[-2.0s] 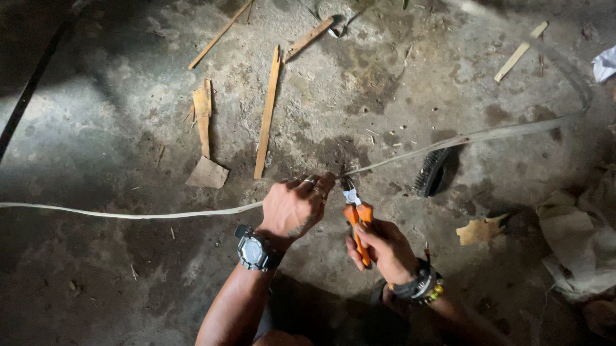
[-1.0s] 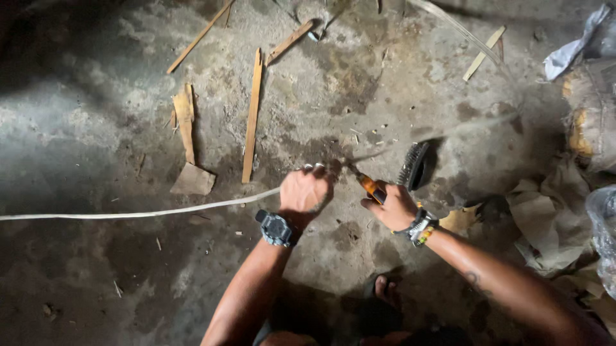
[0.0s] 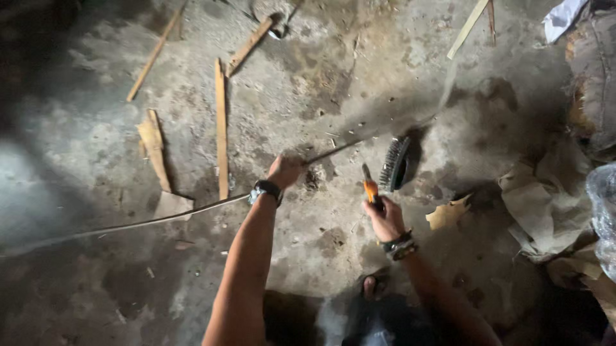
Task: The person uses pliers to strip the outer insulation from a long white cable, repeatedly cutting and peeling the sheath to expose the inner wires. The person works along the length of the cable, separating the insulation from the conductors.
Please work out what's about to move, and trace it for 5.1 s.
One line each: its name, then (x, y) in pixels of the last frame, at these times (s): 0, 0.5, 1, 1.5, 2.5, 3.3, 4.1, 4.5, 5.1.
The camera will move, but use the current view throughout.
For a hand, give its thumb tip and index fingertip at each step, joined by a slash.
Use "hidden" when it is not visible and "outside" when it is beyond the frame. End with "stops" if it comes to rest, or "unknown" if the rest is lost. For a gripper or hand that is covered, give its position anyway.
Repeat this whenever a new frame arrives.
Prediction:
long flat white cable: (310, 161) (313, 177) (304, 180) (300, 171) (302, 170) (302, 172) (301, 180) (296, 174) (300, 180)
orange-handled cutting pliers: (371, 189) (360, 178) (362, 144) (354, 181) (334, 171) (321, 166) (323, 163) (315, 152) (321, 155)
left hand: (308, 169)/(305, 165) (307, 179)/(304, 177) (293, 186)/(298, 192) (293, 170)/(291, 170) (298, 173)/(282, 170) (298, 174)/(282, 169) (291, 175)/(282, 172) (292, 183)/(282, 175) (292, 180)/(281, 179)
right hand: (364, 202)/(369, 205) (355, 187)/(361, 190) (344, 146)/(350, 147) (343, 191)/(351, 196) (336, 188)/(338, 161) (331, 185)/(325, 163) (330, 178)/(322, 153) (327, 173)/(316, 149) (330, 173)/(326, 149)

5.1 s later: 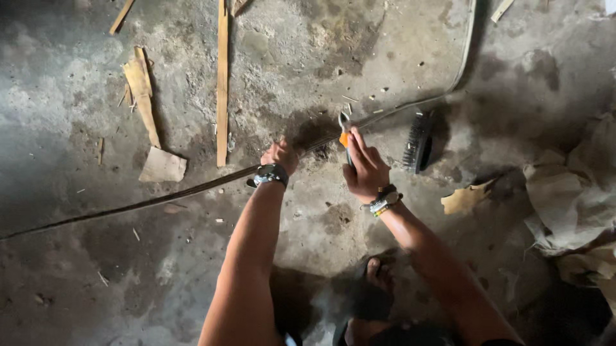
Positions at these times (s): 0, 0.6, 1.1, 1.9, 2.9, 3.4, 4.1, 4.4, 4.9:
long flat white cable: (308, 148) (307, 143) (302, 151) (305, 146) (304, 143) (303, 122) (303, 135) (308, 155) (370, 164)
orange-handled cutting pliers: (346, 139) (339, 143) (331, 145) (337, 150) (336, 151) (386, 181) (409, 167) (402, 179) (437, 158)
left hand: (300, 148)/(286, 143) (303, 147)/(288, 132) (297, 144)/(289, 141) (295, 141)/(288, 140) (298, 139)/(291, 141) (304, 124)/(291, 126) (289, 145)/(273, 141) (294, 164)/(278, 159) (358, 179)/(327, 175)
right hand: (351, 162)/(353, 134) (344, 163)/(333, 130) (339, 167)/(329, 132) (344, 165)/(335, 135) (341, 178)/(339, 148) (393, 193)/(387, 165) (394, 193)/(395, 187) (390, 205)/(398, 180) (403, 189)/(448, 149)

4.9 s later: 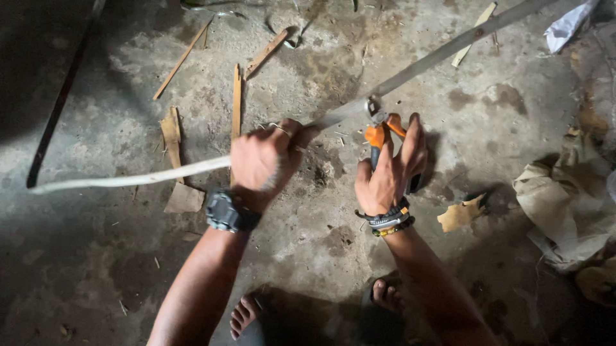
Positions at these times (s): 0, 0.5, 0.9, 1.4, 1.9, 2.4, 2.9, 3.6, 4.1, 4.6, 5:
long flat white cable: (321, 122) (355, 133) (365, 123) (364, 139) (356, 146) (372, 139) (368, 137) (345, 156) (342, 149) (344, 161) (347, 158)
orange-handled cutting pliers: (382, 132) (399, 134) (401, 128) (395, 143) (379, 159) (402, 155) (406, 153) (344, 186) (345, 182) (346, 190) (348, 188)
left hand: (314, 130)/(297, 135) (342, 145)/(332, 135) (352, 133)/(341, 134) (342, 154)/(347, 142) (343, 147)/(334, 149) (359, 141)/(346, 145) (356, 141)/(344, 145) (319, 174)/(330, 167) (325, 164)/(332, 159) (321, 170)/(337, 158) (325, 167)/(329, 163)
right hand: (367, 163)/(384, 121) (384, 141)/(403, 123) (381, 139)/(390, 136) (375, 155)/(389, 140) (364, 178)/(370, 169) (391, 175)/(393, 173) (387, 189)/(409, 169) (345, 218)/(339, 209) (337, 200)/(329, 204) (341, 207)/(332, 210) (358, 205)/(340, 201)

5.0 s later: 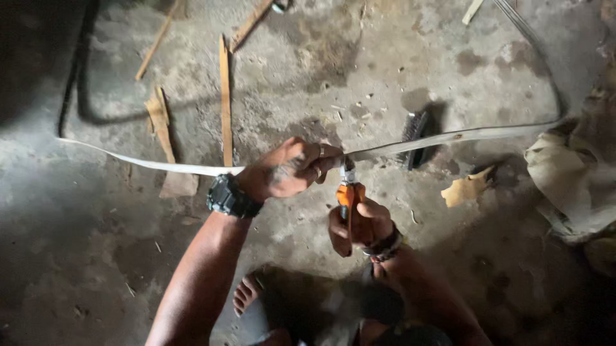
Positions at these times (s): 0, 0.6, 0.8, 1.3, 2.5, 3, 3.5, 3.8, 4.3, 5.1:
long flat white cable: (349, 157) (354, 166) (346, 159) (353, 163) (317, 149) (301, 142) (299, 168) (293, 206) (292, 191) (291, 186)
orange-handled cutting pliers: (349, 195) (354, 203) (347, 195) (352, 203) (344, 218) (367, 209) (359, 219) stops
left hand: (325, 167)/(329, 164) (322, 179)/(340, 168) (318, 176)/(314, 177) (320, 178)/(318, 174) (299, 157)/(311, 147) (289, 144)/(292, 145) (270, 173)/(279, 169) (285, 211)/(280, 209) (284, 193)/(270, 204) (282, 192)/(281, 193)
right hand: (363, 205)/(344, 201) (367, 209)/(348, 216) (348, 211)/(333, 216) (365, 228)/(342, 223) (340, 232)/(341, 228) (360, 220)/(366, 214) (490, 184)/(459, 166) (483, 126)/(455, 134) (481, 133)/(451, 141) (500, 137)/(462, 149)

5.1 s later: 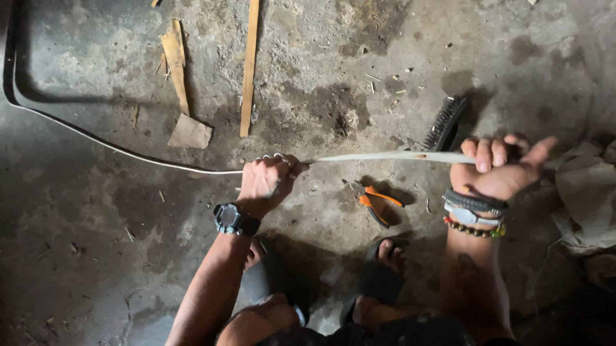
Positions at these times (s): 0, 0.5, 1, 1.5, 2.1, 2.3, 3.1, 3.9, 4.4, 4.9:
long flat white cable: (312, 161) (312, 140) (315, 164) (292, 164) (300, 176) (300, 180) (291, 175) (335, 190) (340, 198) (340, 192)
left hand: (301, 167)/(299, 166) (297, 144)/(286, 151) (308, 170)/(296, 172) (281, 171)/(279, 171) (294, 177)/(280, 179) (294, 180)/(280, 183) (287, 178)/(285, 173) (331, 192)/(323, 187) (336, 198)/(326, 194) (332, 194)/(326, 189)
right hand: (559, 148)/(512, 154) (552, 208)/(491, 206) (599, 165)/(536, 161) (500, 134)/(474, 137) (490, 137)/(470, 144) (485, 131)/(466, 140) (484, 123)/(463, 132) (461, 131)/(440, 144) (454, 129)/(436, 145) (465, 132)/(433, 140)

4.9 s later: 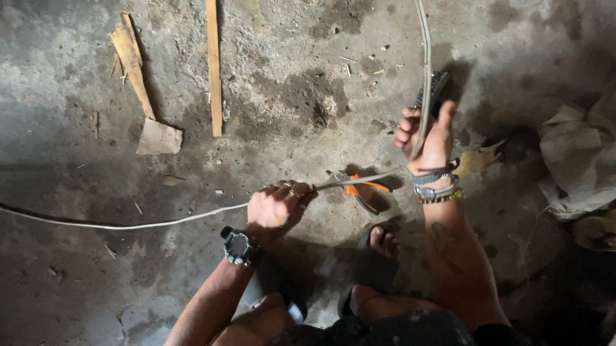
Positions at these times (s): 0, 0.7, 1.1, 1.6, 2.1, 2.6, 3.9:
long flat white cable: (320, 187) (312, 179) (271, 160) (260, 169) (253, 158) (276, 133) (290, 152)
orange-handled cutting pliers: (356, 186) (354, 184) (359, 194) (360, 194) (360, 187) (345, 182) (315, 190)
left hand: (311, 194)/(304, 189) (295, 186)/(295, 182) (263, 165)/(258, 164) (251, 174)/(251, 169) (244, 161)/(244, 158) (266, 141)/(267, 134) (280, 161)/(280, 150)
right hand: (443, 109)/(411, 121) (359, 204)/(370, 174) (364, 210)/(367, 206) (371, 210)/(369, 200) (367, 206)/(367, 202) (342, 201)/(352, 185) (336, 208)/(311, 214)

